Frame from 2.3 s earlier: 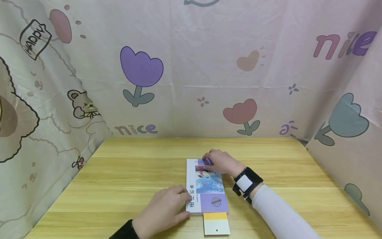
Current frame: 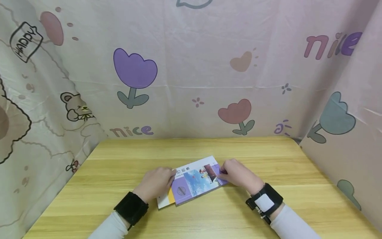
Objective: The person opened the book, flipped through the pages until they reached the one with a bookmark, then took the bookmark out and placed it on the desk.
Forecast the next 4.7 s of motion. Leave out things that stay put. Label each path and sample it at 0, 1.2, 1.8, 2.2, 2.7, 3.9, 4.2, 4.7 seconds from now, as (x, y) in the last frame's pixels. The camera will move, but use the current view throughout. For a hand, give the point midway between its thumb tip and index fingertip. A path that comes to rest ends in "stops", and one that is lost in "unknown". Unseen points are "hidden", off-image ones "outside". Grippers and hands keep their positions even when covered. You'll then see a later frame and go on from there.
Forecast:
purple and white paperback book: (198, 180) (198, 179) (198, 180) (198, 180) (199, 182) (203, 187) stops
left hand: (171, 178) (177, 202) (175, 197) (171, 189) (172, 182) (182, 178) (184, 179) (191, 208)
right hand: (217, 180) (207, 162) (209, 164) (215, 169) (220, 179) (225, 200) stops

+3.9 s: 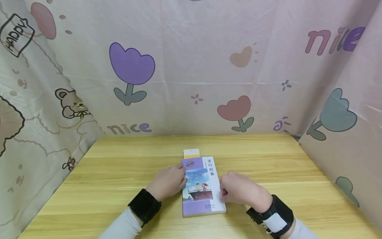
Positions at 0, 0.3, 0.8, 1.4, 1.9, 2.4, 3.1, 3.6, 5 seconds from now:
purple and white paperback book: (202, 185) (203, 185) (203, 185) (207, 183) (211, 182) stops
left hand: (181, 176) (183, 178) (190, 207) (195, 205) (199, 203) (198, 205) (199, 205) (199, 204) (194, 168)
right hand: (224, 198) (224, 198) (224, 196) (224, 190) (226, 186) (226, 187) (227, 186) (227, 185) (207, 172)

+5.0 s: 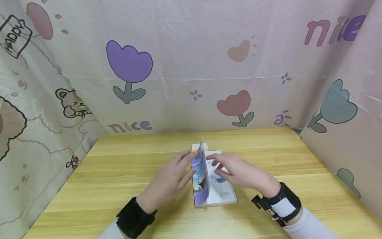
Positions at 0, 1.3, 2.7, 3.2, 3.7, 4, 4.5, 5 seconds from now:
purple and white paperback book: (210, 178) (200, 174) (196, 177) stops
left hand: (193, 164) (183, 170) (181, 180) stops
right hand: (207, 167) (189, 191) (201, 187) (221, 174) (226, 176) (226, 176) (224, 173) (222, 172)

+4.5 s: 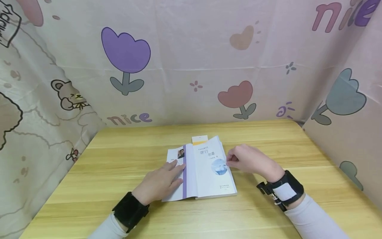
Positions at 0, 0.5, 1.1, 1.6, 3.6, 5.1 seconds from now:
right hand: (225, 167) (223, 166) (224, 167) (218, 158) (214, 157) (209, 155)

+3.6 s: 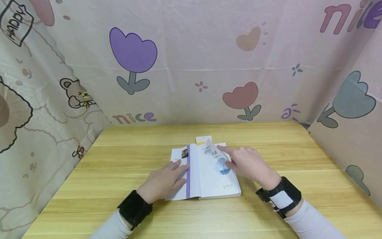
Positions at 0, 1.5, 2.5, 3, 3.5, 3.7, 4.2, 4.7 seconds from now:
right hand: (218, 157) (213, 156) (195, 167) (188, 170) (184, 174) (183, 177) (187, 181) (205, 166)

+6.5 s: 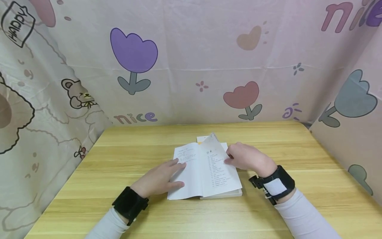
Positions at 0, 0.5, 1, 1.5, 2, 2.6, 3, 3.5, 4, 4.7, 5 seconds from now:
left hand: (180, 176) (182, 174) (181, 174) (180, 173) (179, 172) (177, 170) (176, 164) (176, 159) (176, 160) (177, 166) (180, 171)
right hand: (225, 165) (230, 163) (226, 151) (221, 155) unknown

